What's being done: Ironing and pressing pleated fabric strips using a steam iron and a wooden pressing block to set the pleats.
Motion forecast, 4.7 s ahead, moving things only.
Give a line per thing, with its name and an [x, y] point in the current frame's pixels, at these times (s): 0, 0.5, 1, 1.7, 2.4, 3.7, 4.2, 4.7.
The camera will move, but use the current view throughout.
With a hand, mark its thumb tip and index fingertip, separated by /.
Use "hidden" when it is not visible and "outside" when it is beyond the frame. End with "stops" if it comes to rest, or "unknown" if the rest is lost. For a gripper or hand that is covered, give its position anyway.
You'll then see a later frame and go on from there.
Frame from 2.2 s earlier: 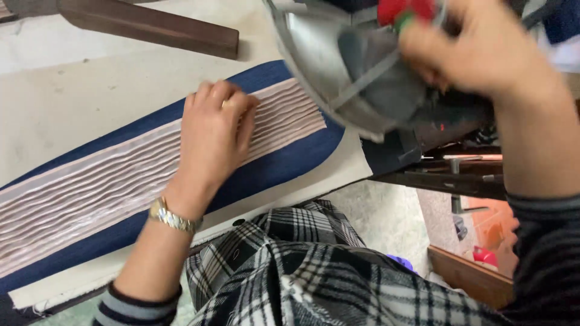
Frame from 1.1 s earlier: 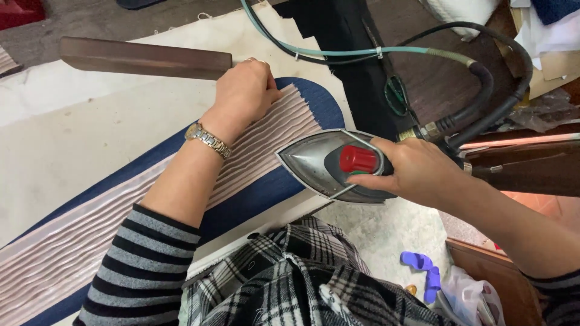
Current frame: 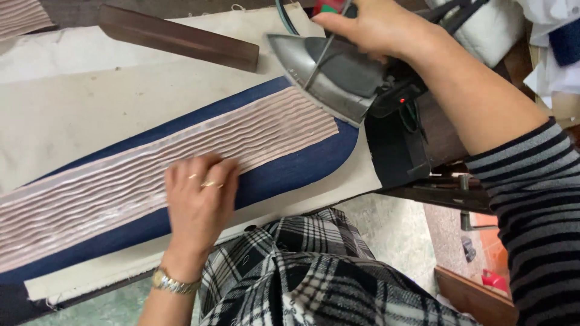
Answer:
steam iron with red knob: [343, 71] [403, 70] [396, 144] [405, 133] [361, 160] [353, 131] [345, 128] [305, 129]
pink pleated fabric strip: [163, 177] [163, 177] [163, 177] [163, 177] [163, 177] hidden hidden [144, 184]
left hand: [236, 165]/[230, 163] [90, 215]/[79, 215] [275, 160]/[282, 151] [283, 168]/[302, 136] [260, 173]/[266, 156] unknown
right hand: [321, 21]/[336, 4] [407, 37]/[442, 61] [402, 144]/[419, 131] [403, 118]/[412, 119] [361, 165]/[386, 141] [379, 159]/[399, 117] [366, 147]/[378, 113] [328, 147]/[336, 104]

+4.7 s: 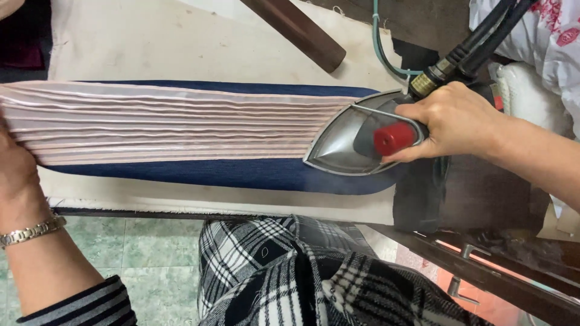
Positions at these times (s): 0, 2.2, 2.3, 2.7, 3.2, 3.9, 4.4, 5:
steam iron with red knob: [373, 138] [377, 59] [431, 87] [462, 161] [429, 138] [480, 118] [470, 125] [363, 155]
pink pleated fabric strip: [181, 124] [191, 104] [193, 106] [205, 120] [205, 120] [205, 120] [242, 130] [239, 126]
left hand: outside/[5, 91] outside unknown
right hand: [389, 162]/[412, 128] [370, 2]/[444, 46] [445, 38]/[482, 73] [472, 137]/[488, 163] [440, 166]/[463, 138] [493, 118]/[503, 105] [493, 128]/[498, 114] [385, 178]/[402, 139]

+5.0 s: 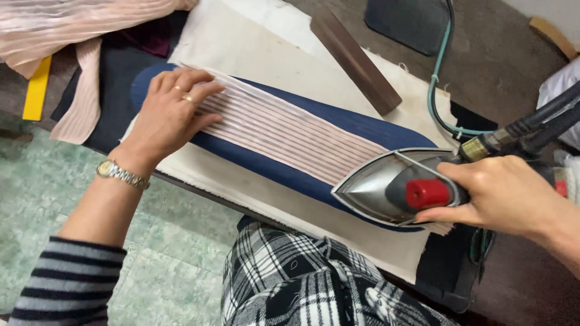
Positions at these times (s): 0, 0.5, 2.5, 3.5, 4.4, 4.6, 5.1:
steam iron with red knob: [405, 188] [335, 161] [419, 6] [400, 31] stops
dark wooden pressing block: [355, 62] [355, 62] [355, 62] [348, 38] [309, 125] [329, 128] [419, 172]
left hand: [221, 117]/[220, 85] [201, 134]/[206, 74] unknown
right hand: [422, 221]/[448, 189] [351, 185]/[385, 161] outside [345, 51]/[355, 21] [303, 145]/[306, 100] [322, 149]/[333, 107] [407, 189]/[434, 160]

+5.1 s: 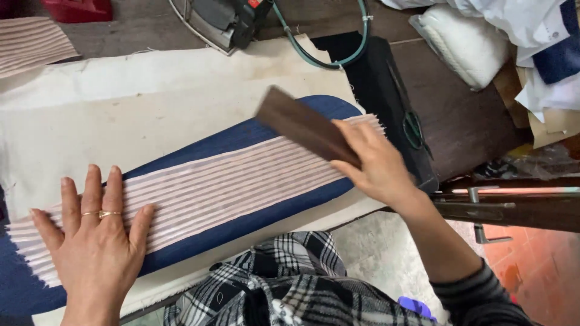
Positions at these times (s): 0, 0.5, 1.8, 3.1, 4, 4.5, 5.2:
dark wooden pressing block: [331, 140] [393, 140] [278, 156] [190, 207] [218, 187] [145, 65] [142, 77]
left hand: [152, 207]/[114, 170] [113, 217]/[78, 180] [30, 236]/outside outside [86, 237]/[57, 204] [88, 233]/[55, 200] [107, 265]/[114, 236]
right hand: [333, 162]/[334, 122] [426, 108]/[417, 94] [289, 182]/[277, 133] [200, 233]/[170, 193] [215, 212]/[202, 170] [145, 87]/[145, 58] [374, 111]/[369, 98]

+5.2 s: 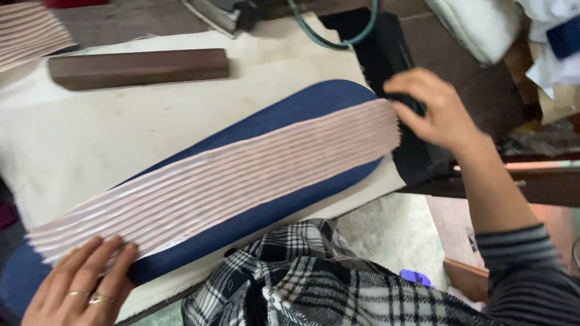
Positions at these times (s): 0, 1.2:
pink pleated fabric strip: [231, 179] [200, 205]
left hand: [129, 271]/[133, 243] [5, 257]/[19, 267]
right hand: [389, 103]/[383, 89] [346, 116]/[365, 128]

